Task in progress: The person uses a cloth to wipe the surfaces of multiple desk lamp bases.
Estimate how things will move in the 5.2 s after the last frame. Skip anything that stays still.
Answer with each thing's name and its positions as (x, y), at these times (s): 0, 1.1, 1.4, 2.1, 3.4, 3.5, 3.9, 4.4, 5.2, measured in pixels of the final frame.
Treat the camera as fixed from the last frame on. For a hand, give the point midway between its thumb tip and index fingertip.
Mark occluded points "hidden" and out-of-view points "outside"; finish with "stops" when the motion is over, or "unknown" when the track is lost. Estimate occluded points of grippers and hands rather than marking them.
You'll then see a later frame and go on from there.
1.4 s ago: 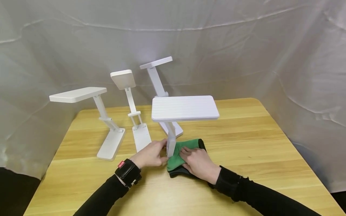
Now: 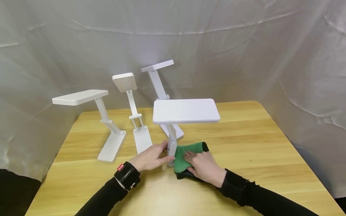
green and dark gray cloth: (186, 160) (182, 159) (184, 159) (197, 156) (186, 162) (186, 162) (195, 172) (187, 163) (187, 162)
right hand: (186, 163) (181, 162) (183, 161) (195, 154) (183, 151) (183, 151) (189, 163) (184, 156) (184, 157)

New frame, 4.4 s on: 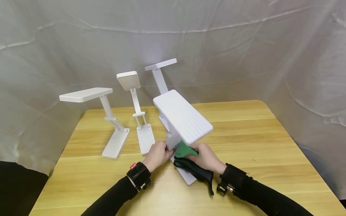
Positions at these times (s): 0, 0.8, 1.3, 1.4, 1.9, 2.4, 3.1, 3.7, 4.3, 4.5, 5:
green and dark gray cloth: (189, 161) (189, 160) (194, 167) (189, 161) (194, 164) (191, 159) (187, 158) (189, 157) (198, 167) (194, 163) (193, 160)
right hand: (186, 154) (186, 155) (189, 159) (187, 152) (190, 157) (190, 159) (185, 155) (187, 156) (195, 163) (190, 156) (190, 154)

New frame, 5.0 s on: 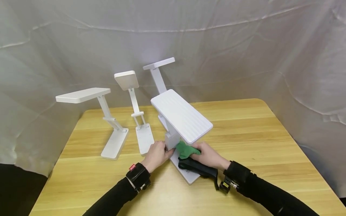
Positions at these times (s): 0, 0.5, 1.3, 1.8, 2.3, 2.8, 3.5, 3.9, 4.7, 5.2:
green and dark gray cloth: (192, 160) (194, 169) (200, 155) (189, 158) (197, 158) (193, 156) (201, 157) (197, 156) (216, 168) (223, 160)
lavender-white folding desk lamp with level head: (172, 132) (172, 132) (177, 129) (178, 130) (178, 130) (178, 129) (178, 130) (177, 130) (177, 129) (182, 127)
left hand: (174, 148) (174, 148) (178, 145) (180, 147) (180, 146) (180, 146) (179, 146) (178, 146) (178, 146) (182, 145)
right hand: (189, 154) (191, 169) (195, 166) (183, 159) (191, 160) (187, 158) (196, 157) (194, 164) (213, 164) (218, 150)

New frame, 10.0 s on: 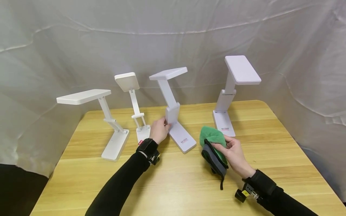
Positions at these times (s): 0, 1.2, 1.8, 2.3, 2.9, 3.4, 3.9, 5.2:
green and dark gray cloth: (214, 150) (199, 155) (197, 152) (205, 154) (194, 151) (207, 153) (196, 151) (206, 153)
lavender-white folding desk lamp with tilted head: (172, 104) (181, 125) (179, 127) stops
left hand: (171, 122) (182, 142) (180, 145) stops
right hand: (213, 138) (193, 156) (189, 156) (199, 159) (187, 155) (201, 157) (189, 156) (200, 159)

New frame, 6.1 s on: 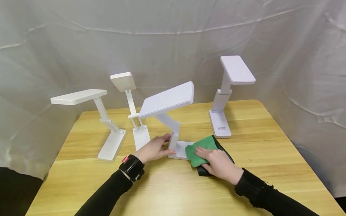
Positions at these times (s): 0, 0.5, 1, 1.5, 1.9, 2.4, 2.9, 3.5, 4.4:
green and dark gray cloth: (204, 153) (192, 151) (200, 154) (197, 152) (196, 152) (203, 154) (193, 151) stops
right hand: (197, 158) (186, 156) (193, 156) (192, 158) (189, 154) (196, 157) (188, 157) (188, 153) (188, 153)

